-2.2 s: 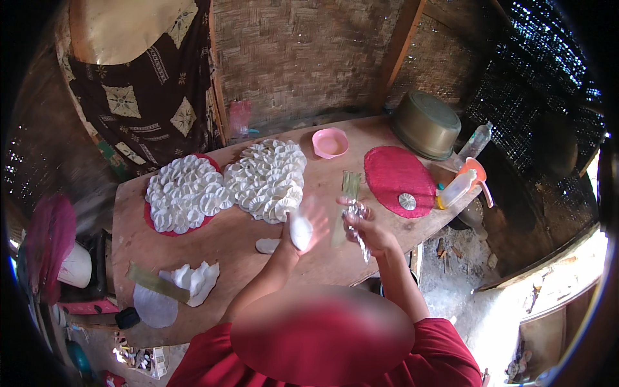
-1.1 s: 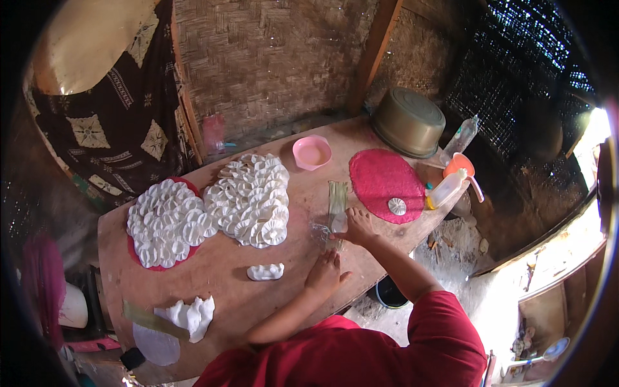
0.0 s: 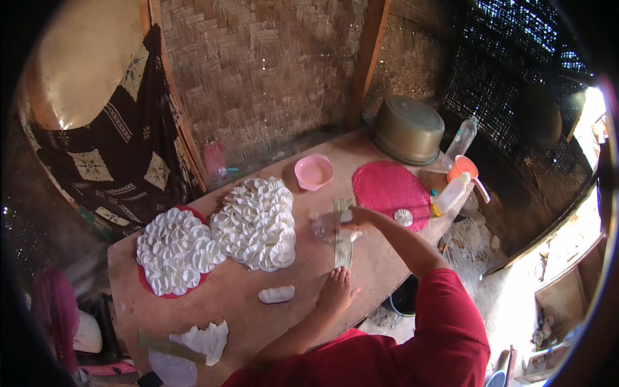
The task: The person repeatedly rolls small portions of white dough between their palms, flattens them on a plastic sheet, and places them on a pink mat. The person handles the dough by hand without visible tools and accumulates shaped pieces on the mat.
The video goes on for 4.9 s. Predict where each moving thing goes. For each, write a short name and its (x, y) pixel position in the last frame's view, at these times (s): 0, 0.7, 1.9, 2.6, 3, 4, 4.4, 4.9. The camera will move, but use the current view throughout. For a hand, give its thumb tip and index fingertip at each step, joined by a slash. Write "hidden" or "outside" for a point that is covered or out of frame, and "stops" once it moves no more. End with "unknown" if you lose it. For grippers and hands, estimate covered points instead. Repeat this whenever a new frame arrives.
clear plastic sheet: (329, 228) (334, 225) (346, 261) (343, 273) stops
small white dough lump: (346, 217) (349, 211) (351, 243) hidden hidden (360, 252) stops
ridged white dough rosette: hidden hidden hidden (334, 256) (324, 248) (353, 247) (400, 213) (400, 200)
left hand: (359, 289)/(346, 270) (357, 292)/(345, 273) (340, 243)/(349, 246) (342, 261)/(339, 254) (302, 240)/(315, 235) (343, 241)/(342, 243) (320, 247)/(323, 246) (327, 263)/(322, 244)
right hand: (341, 233)/(344, 215) (342, 221)/(353, 201) (357, 232)/(360, 236) (354, 234)/(355, 238) (354, 235)/(345, 236) (348, 250)/(349, 237) (397, 207)/(398, 208) (410, 207)/(407, 198)

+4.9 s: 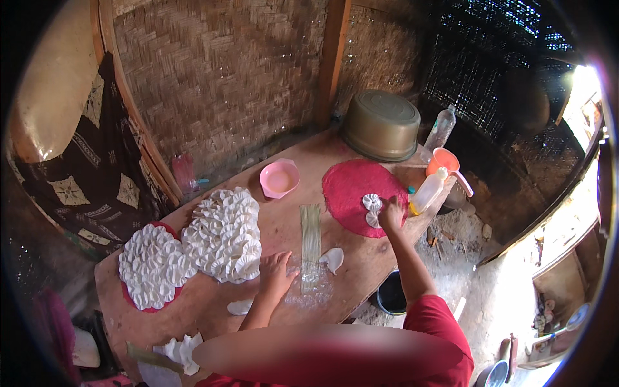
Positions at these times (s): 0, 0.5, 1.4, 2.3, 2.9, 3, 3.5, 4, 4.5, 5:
clear plastic sheet: (309, 285) (294, 286) (331, 215) (309, 240) (303, 213) (306, 218) (312, 264) (306, 279) (307, 289) (307, 289)
small white dough lump: (332, 259) (346, 241) (336, 243) (319, 239) (309, 204) (310, 216) (336, 244) (330, 244) (337, 264) (337, 264)
ridged white dough rosette: hidden hidden hidden hidden hidden hidden hidden (292, 261) (296, 260) (296, 276)
left hand: (297, 272)/(290, 253) (287, 261)/(284, 262) (313, 278)/(305, 265) (329, 305)/(318, 290) (320, 290)/(313, 276) (296, 261)/(288, 253) (307, 256)/(308, 252) (299, 262)/(298, 260) (290, 257)/(294, 255) (306, 272)/(303, 263)
right hand: (386, 207)/(382, 198) (346, 247)/(352, 238) (332, 231)/(325, 236) (316, 253)/(319, 231) (302, 211)/(310, 194) (301, 226)/(312, 210) (335, 240)/(336, 243) (327, 244)/(331, 243) (312, 253)/(306, 249) (311, 272)/(305, 263)

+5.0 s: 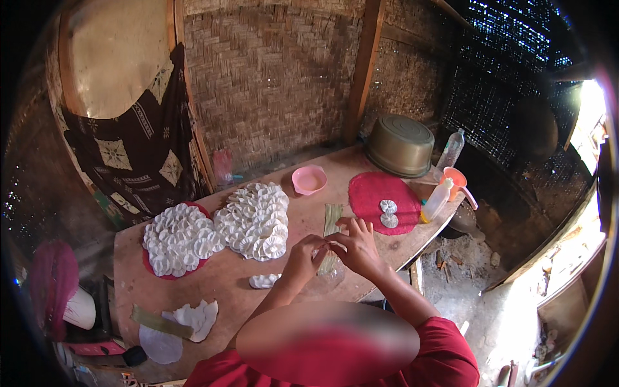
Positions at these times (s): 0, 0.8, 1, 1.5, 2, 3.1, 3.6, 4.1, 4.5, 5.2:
ridged white dough rosette: (388, 206) (388, 206) (388, 206) (388, 206) (389, 208) (295, 261) (283, 267) (283, 260) (296, 206) (289, 205)
ridged white dough rosette: (320, 250) (322, 236) (323, 235) (389, 221) hidden hidden hidden hidden hidden hidden
left hand: (328, 248)/(326, 240) (317, 242)/(319, 234) (320, 243)/(320, 233) (315, 258)/(319, 255) (310, 257)/(317, 255) (276, 251)/(284, 252) (284, 273)/(268, 253) (289, 269)/(267, 247) (274, 268)/(252, 252) (271, 266)/(262, 255)
right hand: (334, 246)/(330, 237) (345, 251)/(326, 235) (341, 250)/(324, 236) (390, 236)/(386, 227) (398, 218)/(391, 208) (322, 270)/(304, 261) (289, 272)/(289, 243) (292, 266)/(288, 240) (296, 209)/(301, 192) (311, 197)/(318, 184)

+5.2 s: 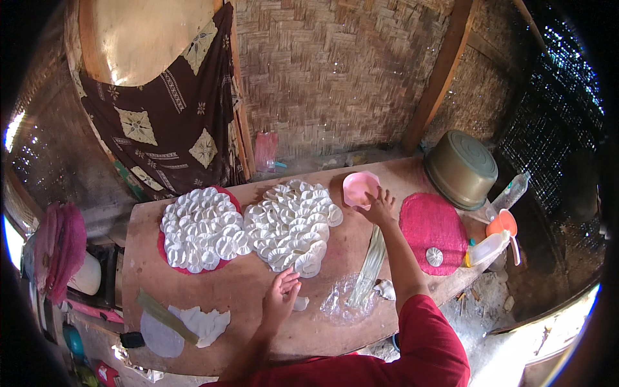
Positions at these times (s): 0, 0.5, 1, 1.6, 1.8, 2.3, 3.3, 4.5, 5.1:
small white dough lump: (385, 288) (385, 288) (385, 288) (385, 288) (385, 288) (385, 288) (385, 288) (385, 288) (335, 309)
left hand: (299, 285)/(291, 270) (284, 273)/(282, 261) (250, 261)/(272, 249) (257, 246)/(276, 235) (306, 291)/(305, 250) (302, 277)/(306, 241) (394, 323)/(401, 312) (338, 279)/(351, 277) (331, 285)/(352, 272)
right hand: (358, 209)/(369, 195) (352, 202)/(364, 188) (348, 201)/(360, 192) (287, 309)/(287, 277) (316, 290)/(294, 285) (318, 318)/(316, 277) (451, 355)/(457, 295) (397, 289)/(402, 276) (337, 320)/(344, 307)

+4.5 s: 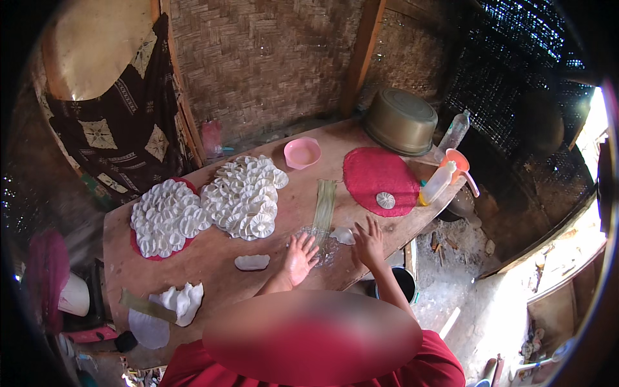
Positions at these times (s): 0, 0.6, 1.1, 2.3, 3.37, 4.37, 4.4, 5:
clear plastic sheet: (317, 248) (317, 248) (317, 248) (317, 248) (319, 220) (316, 203) (317, 201) (324, 203)
small white dough lump: (342, 236) (289, 255) hidden (266, 257) (324, 229) (335, 200) (336, 199) (344, 194)
left hand: (292, 233)/(308, 232) (283, 234)/(302, 223) (279, 251)/(310, 241) (255, 232)/(277, 224) (327, 269)/(321, 251) (324, 276)/(319, 264) (325, 276)/(319, 264) (317, 205)/(315, 197)
right hand: (355, 237)/(357, 223) (297, 268)/(300, 254) (257, 296)/(247, 256) (328, 253)/(344, 245) (326, 225)/(327, 226) (327, 203)/(341, 190) (328, 200)/(341, 187) (340, 192)/(342, 193)

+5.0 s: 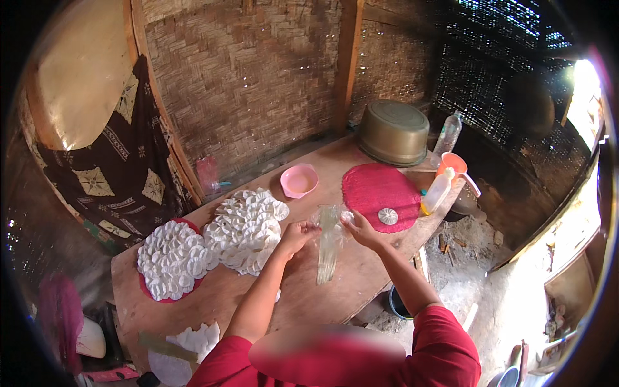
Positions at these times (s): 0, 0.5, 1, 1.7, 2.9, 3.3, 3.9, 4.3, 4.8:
clear plastic sheet: (327, 230) (320, 261) (322, 288) stops
small white dough lump: (346, 219) (335, 225) (340, 245) hidden hidden hidden hidden hidden hidden
ridged white dough rosette: hidden hidden (304, 244) (316, 249) (318, 261) (314, 259) (314, 261) (315, 261) (312, 255)
left hand: (321, 233)/(318, 224) (323, 235)/(325, 231) (282, 230)/(303, 234) (323, 254)/(319, 245) (309, 262)/(316, 253) (308, 263)/(313, 252) (307, 265)/(312, 253) (309, 265)/(315, 253) (307, 261)/(311, 250)
right hand: (342, 217)/(343, 216) (341, 220)/(330, 221) (332, 244)/(334, 238) (328, 254)/(327, 247) (318, 254)/(317, 247) (315, 252)/(312, 246) (313, 254)/(312, 249) (314, 255)/(310, 248) (330, 270)/(310, 259)

